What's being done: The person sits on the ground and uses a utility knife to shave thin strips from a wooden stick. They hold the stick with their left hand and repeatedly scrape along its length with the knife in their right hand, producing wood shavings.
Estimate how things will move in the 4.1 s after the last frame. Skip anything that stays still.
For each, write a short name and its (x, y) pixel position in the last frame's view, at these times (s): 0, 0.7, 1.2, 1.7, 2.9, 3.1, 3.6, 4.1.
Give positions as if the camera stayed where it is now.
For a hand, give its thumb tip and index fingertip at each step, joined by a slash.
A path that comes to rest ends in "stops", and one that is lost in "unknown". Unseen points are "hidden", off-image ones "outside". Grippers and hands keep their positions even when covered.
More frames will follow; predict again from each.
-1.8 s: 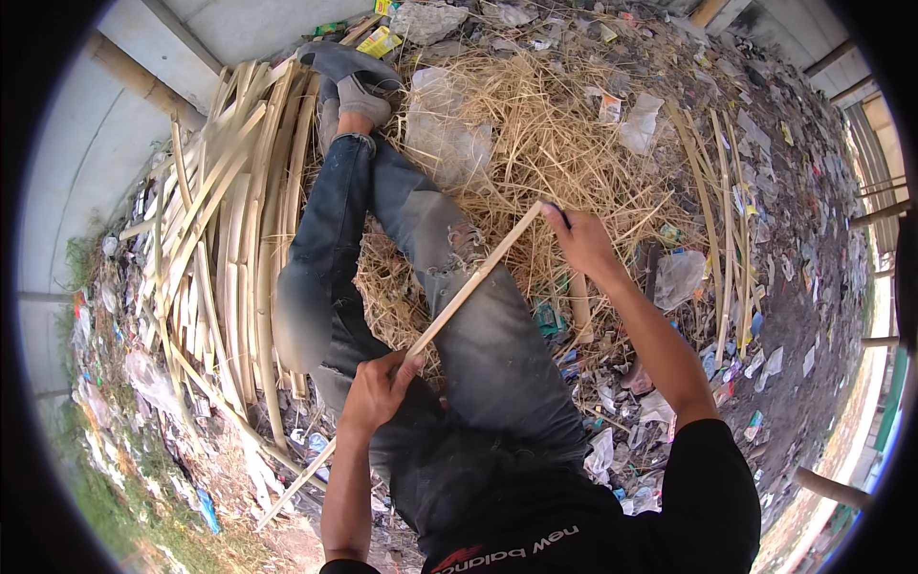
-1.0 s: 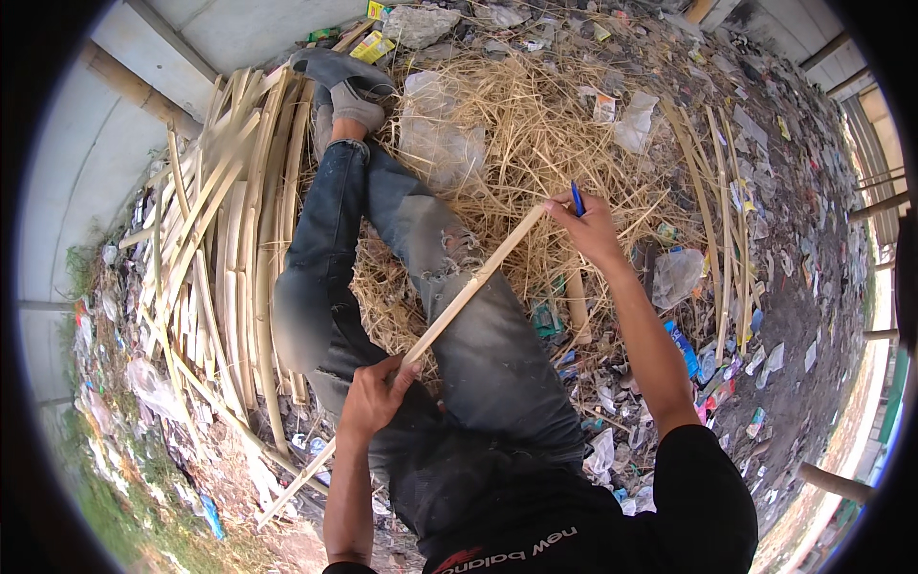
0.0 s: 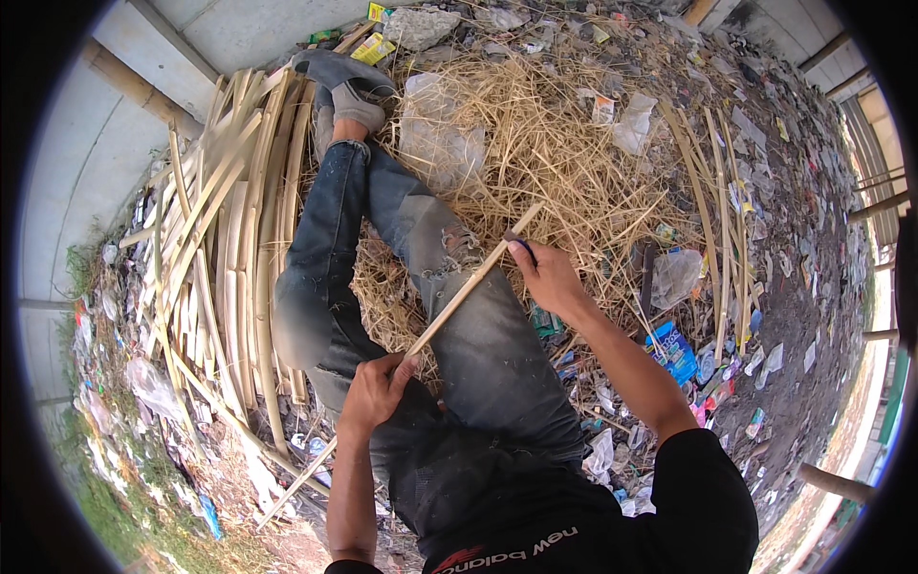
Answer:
blue utility knife: (525, 250) (496, 281) (548, 217) (489, 288) (529, 229) (511, 265) (512, 269) (506, 262)
right hand: (516, 241)/(518, 246) (488, 270)/(494, 276) (527, 215)/(526, 226) (480, 289)/(490, 287) (519, 225)/(522, 241) (500, 263)/(509, 272) (504, 267)/(515, 280) (497, 259)/(503, 269)

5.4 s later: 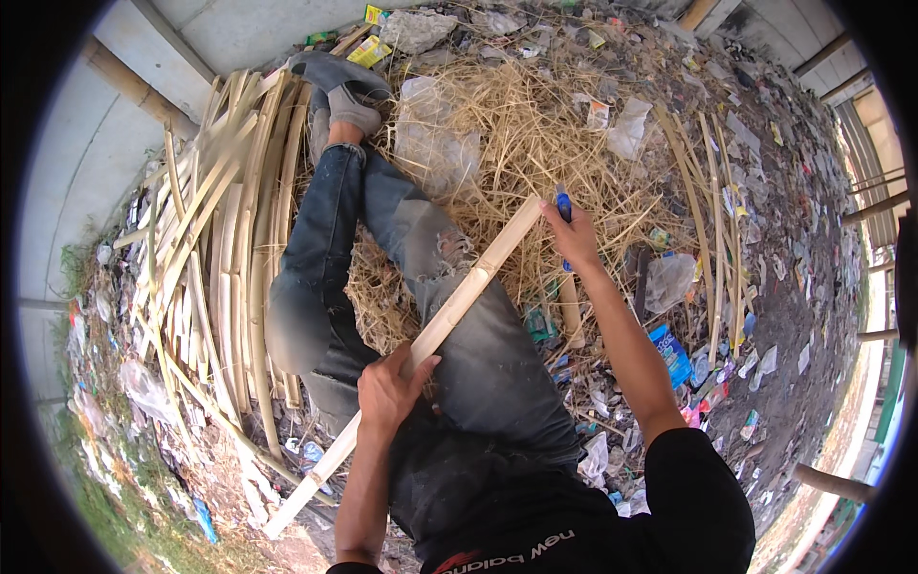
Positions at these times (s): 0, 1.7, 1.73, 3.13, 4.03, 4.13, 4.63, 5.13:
blue utility knife: (564, 208) (524, 267) (517, 277) (529, 289) (510, 268) (507, 267) (516, 259) (506, 292)
right hand: (541, 205)/(547, 227) (517, 252)/(526, 279) (514, 257)/(525, 281) (516, 261)/(534, 299) (495, 269)/(506, 291) (496, 263)/(507, 293) (501, 260)/(512, 280) (494, 268)/(513, 301)

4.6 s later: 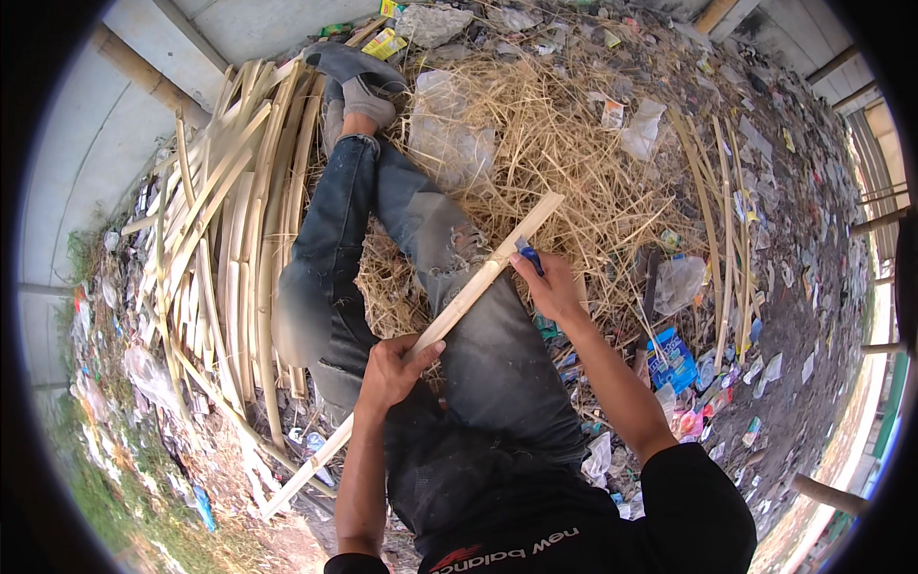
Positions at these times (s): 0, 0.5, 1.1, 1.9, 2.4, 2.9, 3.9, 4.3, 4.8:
blue utility knife: (529, 255) (517, 288) (563, 220) (554, 206) (560, 206) (514, 264) (525, 239) (508, 261) (518, 259)
left hand: (443, 344)/(423, 357) (442, 341)/(424, 358) (437, 337)/(421, 361) (421, 326)/(426, 354) (421, 324)/(428, 353) (422, 326)/(428, 356) (424, 319)/(428, 355) stops
right hand: (514, 257)/(524, 277) (506, 264)/(524, 298) (552, 220)/(555, 248) (532, 203)/(533, 225) (538, 203)/(540, 231) (508, 244)/(518, 268) (501, 248)/(505, 266) (502, 247)/(505, 263) (496, 262)/(504, 273)

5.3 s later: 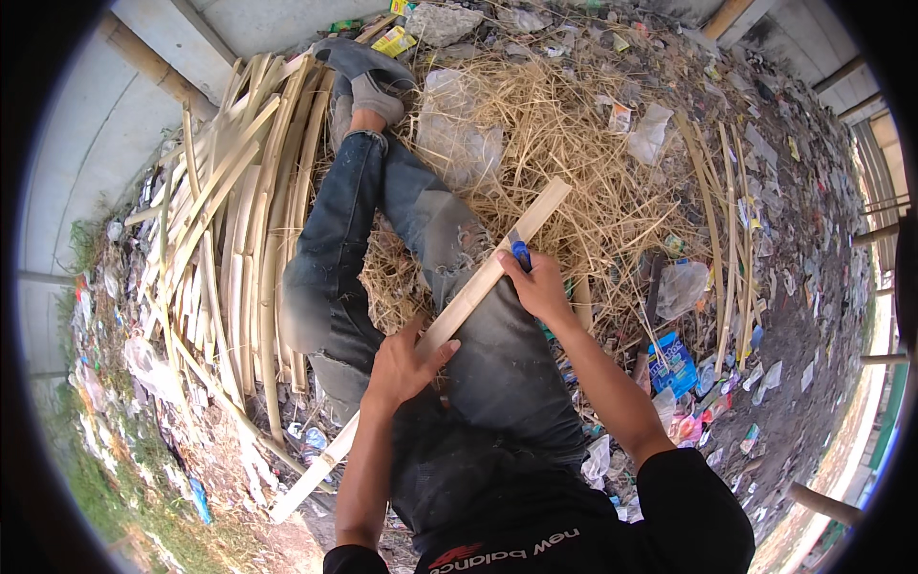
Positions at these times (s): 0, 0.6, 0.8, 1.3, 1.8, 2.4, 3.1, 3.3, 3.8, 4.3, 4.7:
long flat bamboo stick: (450, 319) (452, 315) (452, 312) (450, 305) (453, 310) (454, 309) (451, 301) (448, 303) (453, 307) (463, 299) (492, 258)
blue utility knife: (521, 254) (513, 262) (541, 233) (510, 279) (548, 232) (518, 255) (501, 276) (507, 269) (529, 231) (507, 260) (493, 285)
left hand: (446, 342)/(428, 327) (424, 357)/(425, 338) (423, 354)/(424, 340) (427, 346)/(426, 344) (430, 349)/(428, 341) (436, 341)/(433, 338) (407, 389)/(387, 352) (372, 422)/(345, 394) (351, 441)/(337, 448) (394, 404)/(378, 410) (445, 340)/(430, 340)
right hand: (500, 254)/(512, 274) (497, 256)/(512, 269) (529, 232)/(534, 246) (508, 262)/(520, 280) (539, 225)/(541, 244) (512, 243)/(519, 260) (486, 272)/(500, 284) (491, 269)/(508, 283) (514, 238)/(520, 245) (500, 257)/(511, 270) (481, 283)/(492, 292)

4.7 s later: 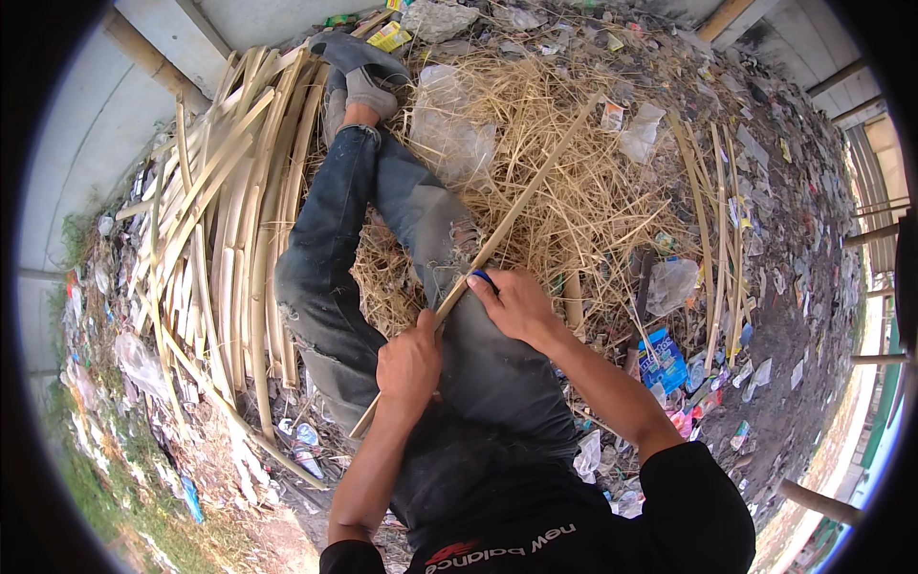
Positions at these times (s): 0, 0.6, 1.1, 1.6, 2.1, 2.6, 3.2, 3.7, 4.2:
long flat bamboo stick: (485, 253) (492, 250) (486, 260) (475, 271) (482, 260) (497, 239) (495, 239) (498, 250) (497, 248)
blue utility knife: (485, 280) (532, 267) (553, 194) (560, 191) (508, 250) (489, 284) (538, 289) (520, 249) (505, 275)
left hand: (438, 335)/(423, 335) (439, 332)/(434, 310) (408, 369)/(408, 336) (366, 406)/(367, 381) (400, 382)/(400, 356) (438, 334)/(438, 308) (444, 328)/(437, 311) (448, 331)/(434, 311) (453, 327)/(440, 311)
right hand: (473, 278)/(484, 287) (514, 248)/(532, 279) (548, 189)/(553, 215) (554, 185)/(559, 216) (496, 247)/(509, 270) (475, 281)/(494, 297) (518, 263)/(539, 298) (507, 246)/(516, 258) (497, 266)/(509, 278)

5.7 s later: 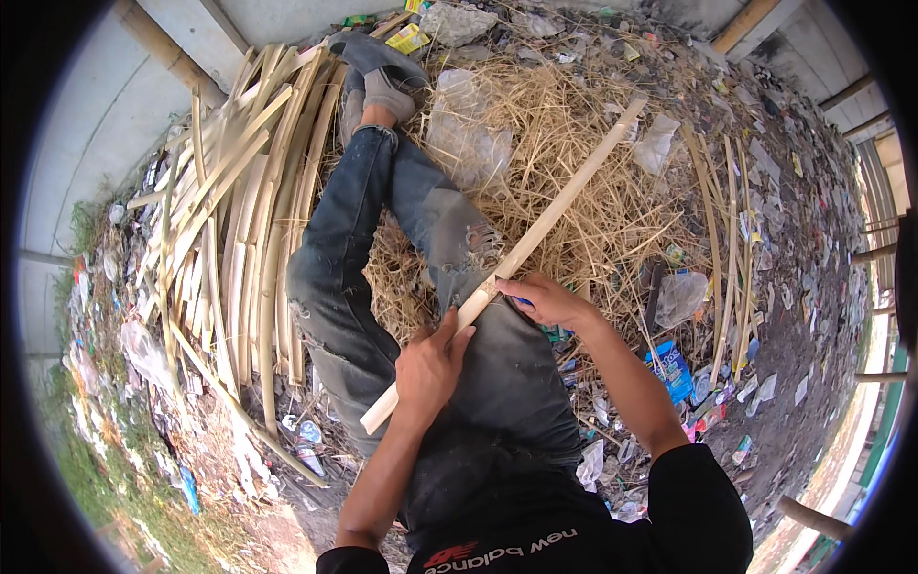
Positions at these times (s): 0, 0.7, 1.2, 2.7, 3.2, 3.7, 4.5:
blue utility knife: (521, 300) (545, 265) (521, 289) (540, 268) (520, 292) (528, 303) (541, 296)
right hand: (500, 283)/(533, 313) (538, 261)/(544, 275) (509, 291)/(525, 305) (528, 275)/(533, 285) (507, 290)/(520, 310) (509, 281)/(538, 313) (527, 267)/(549, 300)

